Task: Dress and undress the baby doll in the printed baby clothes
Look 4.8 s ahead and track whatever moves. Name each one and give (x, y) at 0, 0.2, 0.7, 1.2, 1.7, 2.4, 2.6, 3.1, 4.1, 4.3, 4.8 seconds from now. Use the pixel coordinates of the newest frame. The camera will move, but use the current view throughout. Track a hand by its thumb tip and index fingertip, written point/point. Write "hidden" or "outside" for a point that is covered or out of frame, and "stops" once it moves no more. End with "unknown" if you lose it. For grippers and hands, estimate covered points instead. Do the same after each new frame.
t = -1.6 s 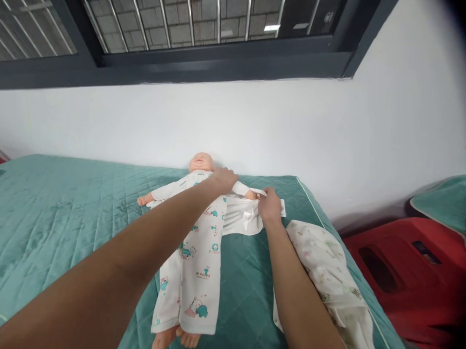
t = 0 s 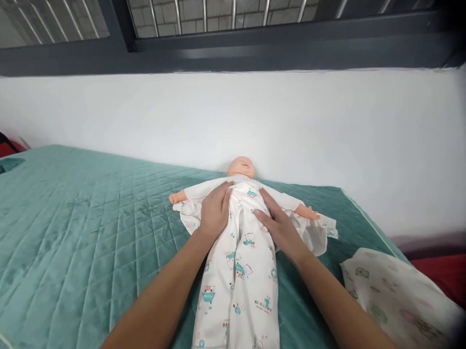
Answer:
white baby pants with teal print: (239, 269) (240, 282) (240, 285) (236, 297) (236, 308) (237, 285) (236, 291) (235, 306) (239, 344) outside hidden
left hand: (229, 190)/(236, 182) (233, 210)/(238, 207) (235, 202)/(230, 205) (226, 207)/(221, 212) (215, 253)/(209, 239) (222, 229)/(220, 223) (214, 277)/(212, 264) (220, 279)/(221, 266) outside/(236, 346) outside unknown
right hand: (256, 209)/(260, 189) (256, 214)/(257, 195) (254, 217)/(254, 205) (245, 228)/(260, 227) (253, 248)/(265, 249) (250, 249)/(257, 240) (251, 249)/(255, 243) (250, 340)/(255, 320) outside outside unknown

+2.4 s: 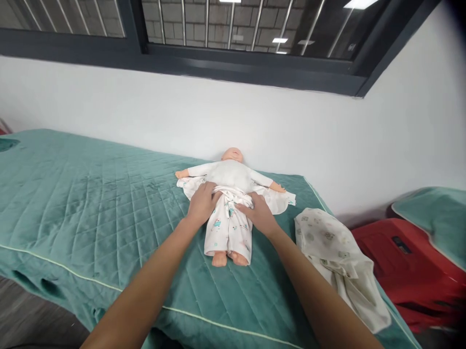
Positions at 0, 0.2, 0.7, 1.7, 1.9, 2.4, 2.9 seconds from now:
white baby pants with teal print: (229, 225) (228, 229) (227, 236) (229, 253) (227, 269) (235, 281) hidden
left hand: (219, 193)/(217, 190) (215, 219)/(212, 214) (218, 219)/(219, 213) (221, 269)/(230, 240) (214, 285)/(230, 257) unknown
right hand: (238, 204)/(243, 201) (238, 206)/(241, 203) (237, 241)/(240, 236) (239, 274)/(243, 261) (246, 292)/(245, 278) unknown

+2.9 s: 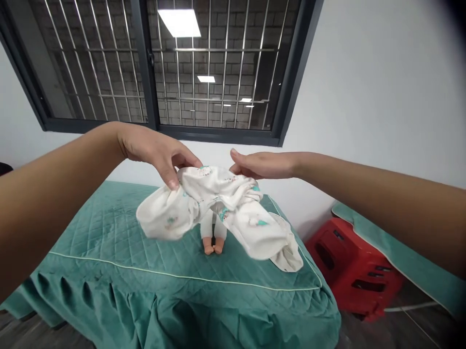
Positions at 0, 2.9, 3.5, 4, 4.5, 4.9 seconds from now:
baby doll: (213, 223) (158, 198) (152, 199) stops
white baby pants with teal print: (215, 206) (186, 243) (186, 243) (182, 239) (188, 233) (202, 238)
white baby shirt with teal print: (236, 207) (236, 207) (236, 207) (205, 209) (224, 210) (227, 204)
right hand: (231, 164)/(230, 188) (164, 180)/(170, 182) (201, 195)/(207, 199) (213, 213)/(214, 210) (217, 184)/(214, 188) (208, 188)/(209, 189)

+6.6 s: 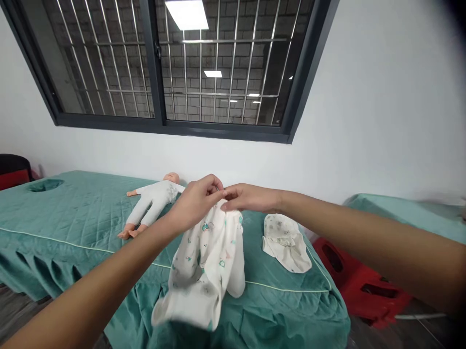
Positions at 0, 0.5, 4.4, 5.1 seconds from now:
white baby pants with teal print: (200, 267) (230, 223) hidden hidden
white baby shirt with teal print: (236, 262) (254, 228) hidden hidden
cream baby shirt with faint print: (288, 256) (288, 256) (272, 241) (233, 218)
cream baby pants with faint print: (282, 231) (282, 231) (276, 225) (242, 223)
left hand: (226, 190)/(224, 193) (222, 200)/(218, 197) (174, 281)/(175, 270) (227, 229)/(223, 218)
right hand: (222, 209)/(219, 208) (245, 175)/(231, 170) (281, 239)/(289, 226) (225, 209)/(223, 211)

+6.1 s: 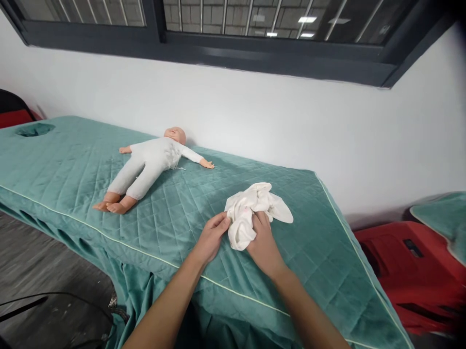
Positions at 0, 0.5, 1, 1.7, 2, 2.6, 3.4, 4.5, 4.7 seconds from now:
cream baby shirt with faint print: (251, 208) (236, 213) (242, 214) (243, 216) (243, 219) (205, 248) (232, 239) (236, 220) (238, 208)
cream baby pants with faint print: (262, 206) (312, 225) (339, 248) (323, 232) (332, 236) stops
left hand: (231, 218)/(237, 216) (205, 204)/(210, 198) (209, 205)/(215, 198) (211, 206)/(217, 199) (212, 213)/(216, 204) (233, 179)/(243, 175) (179, 175)/(177, 171) (226, 190)/(222, 177) (230, 182)/(225, 170)
right hand: (239, 226)/(239, 206) (326, 213)/(301, 203) (351, 245)/(363, 225) (321, 248)/(321, 232) (316, 249)/(324, 228) (219, 190)/(217, 188) (337, 208)/(316, 198) (247, 199)/(260, 187) (248, 189)/(260, 183)

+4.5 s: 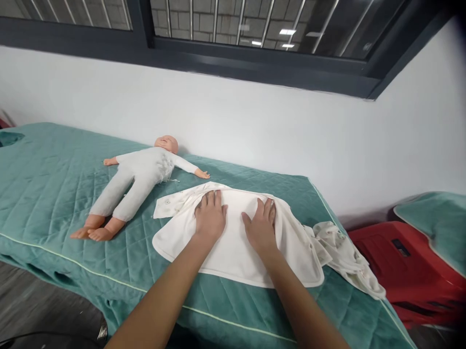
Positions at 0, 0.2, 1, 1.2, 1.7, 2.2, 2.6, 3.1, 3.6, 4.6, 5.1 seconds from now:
cream baby shirt with faint print: (237, 238) (237, 224) (237, 212) (238, 209) (238, 213) (240, 212) (241, 212) (240, 212) (243, 212) (245, 212) (253, 211)
left hand: (225, 205)/(219, 190) (228, 195)/(222, 182) (227, 188)/(221, 180) (226, 186)/(220, 176) (227, 188)/(220, 182) (183, 196)/(176, 190) (179, 186)/(172, 182) (173, 180)/(172, 181) (177, 180)/(171, 175) (188, 193)/(183, 195) (222, 222)/(225, 220)
right hand: (246, 213)/(259, 199) (246, 202)/(258, 194) (243, 194)/(255, 187) (251, 193)/(256, 183) (247, 192)/(251, 187) (226, 198)/(224, 185) (208, 184)/(208, 179) (217, 187)/(215, 185) (212, 183)/(214, 183) (215, 183)/(215, 184) (233, 186)/(225, 185)

